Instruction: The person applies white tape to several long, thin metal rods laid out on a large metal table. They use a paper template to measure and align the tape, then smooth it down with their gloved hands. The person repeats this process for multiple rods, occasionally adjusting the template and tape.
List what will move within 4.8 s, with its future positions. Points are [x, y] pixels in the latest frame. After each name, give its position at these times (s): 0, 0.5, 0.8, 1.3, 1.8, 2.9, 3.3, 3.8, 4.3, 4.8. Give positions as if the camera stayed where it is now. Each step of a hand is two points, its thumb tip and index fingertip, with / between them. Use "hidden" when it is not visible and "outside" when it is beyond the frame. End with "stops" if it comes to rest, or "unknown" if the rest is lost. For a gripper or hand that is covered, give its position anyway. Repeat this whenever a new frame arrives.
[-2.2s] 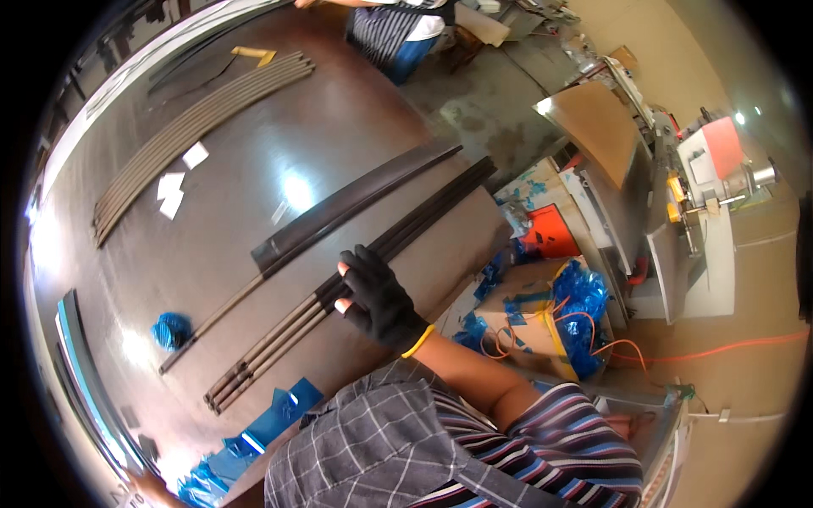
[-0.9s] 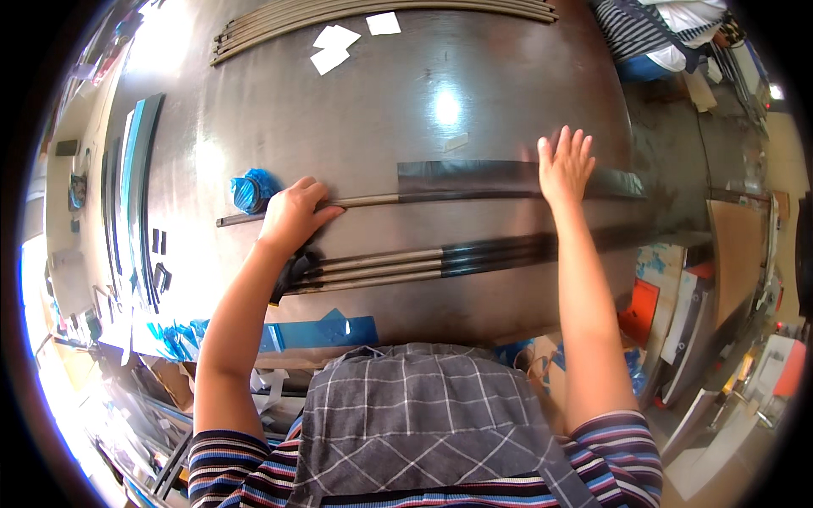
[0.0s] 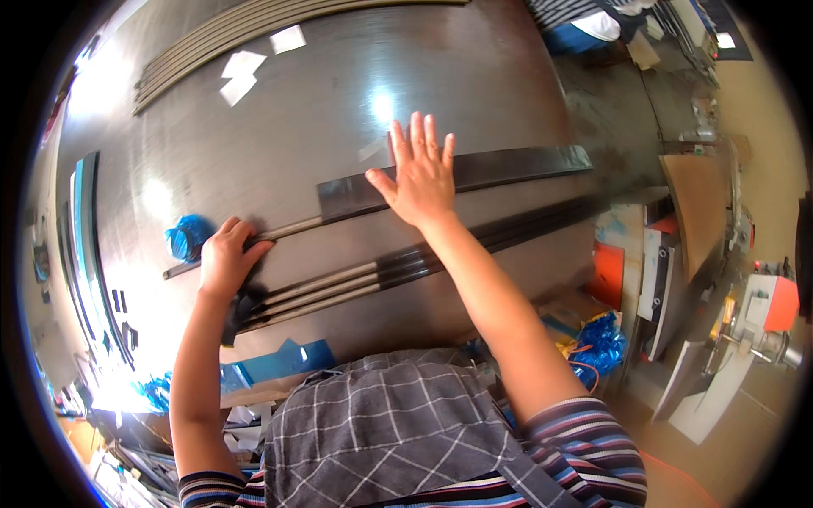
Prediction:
metal rod with black sheet strip: [375, 206] [382, 206] [371, 211] [362, 206] [380, 194] [361, 201] [357, 197] [356, 202] [366, 202] [363, 209]
left hand: [267, 244]/[251, 238] [249, 257]/[237, 247] [254, 258]/[240, 248] [265, 240]/[249, 234] [256, 235]/[241, 227] [272, 234]/[255, 228] [276, 231]/[258, 226] [278, 235]/[260, 230] [269, 237]/[254, 231] [249, 251]/[236, 243]
right hand: [367, 172]/[399, 121] [548, 131]/[567, 117] [562, 136]/[579, 123] [343, 200]/[374, 151] [441, 158]/[484, 131] [300, 231]/[334, 169] [323, 188]/[369, 139] [312, 163]/[353, 121] [370, 153]/[415, 110] [543, 131]/[567, 123]

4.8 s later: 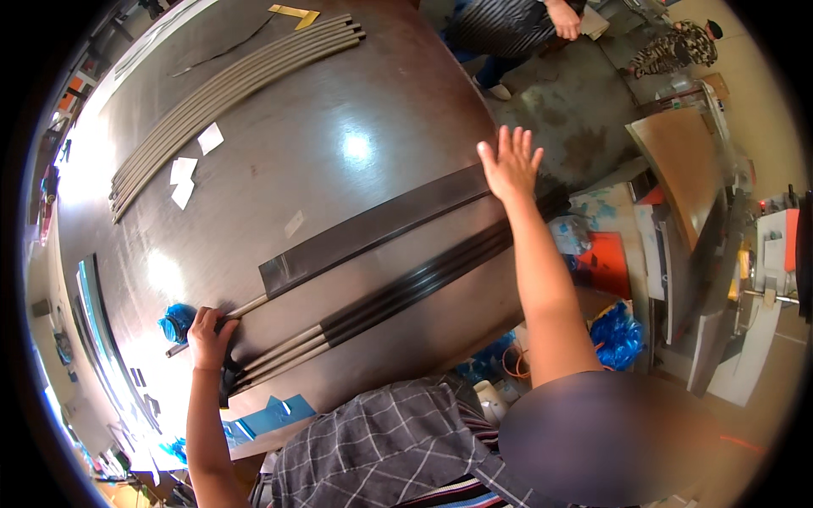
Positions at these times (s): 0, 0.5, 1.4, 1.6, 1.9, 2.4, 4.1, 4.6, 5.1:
metal rod with black sheet strip: [318, 271] [317, 267] [335, 260] [330, 243] stops
folded beige rubber sheet: hidden hidden [492, 417] [492, 417] [492, 417] [492, 417] [463, 408] [452, 422] [446, 419]
left hand: [233, 323]/[221, 318] [240, 320]/[227, 314] [209, 345]/[209, 345] [166, 350]/[177, 347] [156, 361]/[145, 365] [396, 400]/[409, 389] [481, 383]/[483, 373] [455, 440]/[451, 433] [467, 453]/[456, 447]
right hand: [480, 144]/[507, 126] [437, 176]/[462, 142] [419, 358]/[458, 331] [406, 354]/[448, 326] [402, 351]/[442, 322] [430, 438]/[441, 444] [434, 434]/[423, 426] [427, 434]/[420, 434] [413, 457]/[398, 455]

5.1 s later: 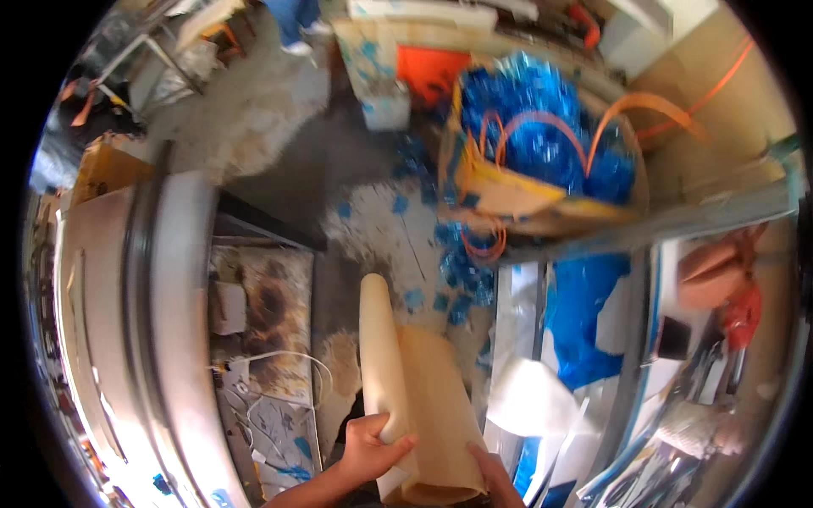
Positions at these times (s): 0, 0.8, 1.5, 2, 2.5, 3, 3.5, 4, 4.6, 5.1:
metal rod with black sheet strip: [140, 362] [140, 362] [140, 362] [140, 362] [140, 362] [140, 362] [140, 362] [140, 362] [140, 362] [173, 384]
folded beige rubber sheet: [417, 400] hidden outside outside outside stops
right hand: [471, 448]/[463, 454] [436, 19]/[417, 45] outside outside outside [412, 107]/[426, 123] [473, 223]/[481, 221] [389, 311]/[397, 295] [147, 388]/[150, 370] [116, 276]/[113, 245]

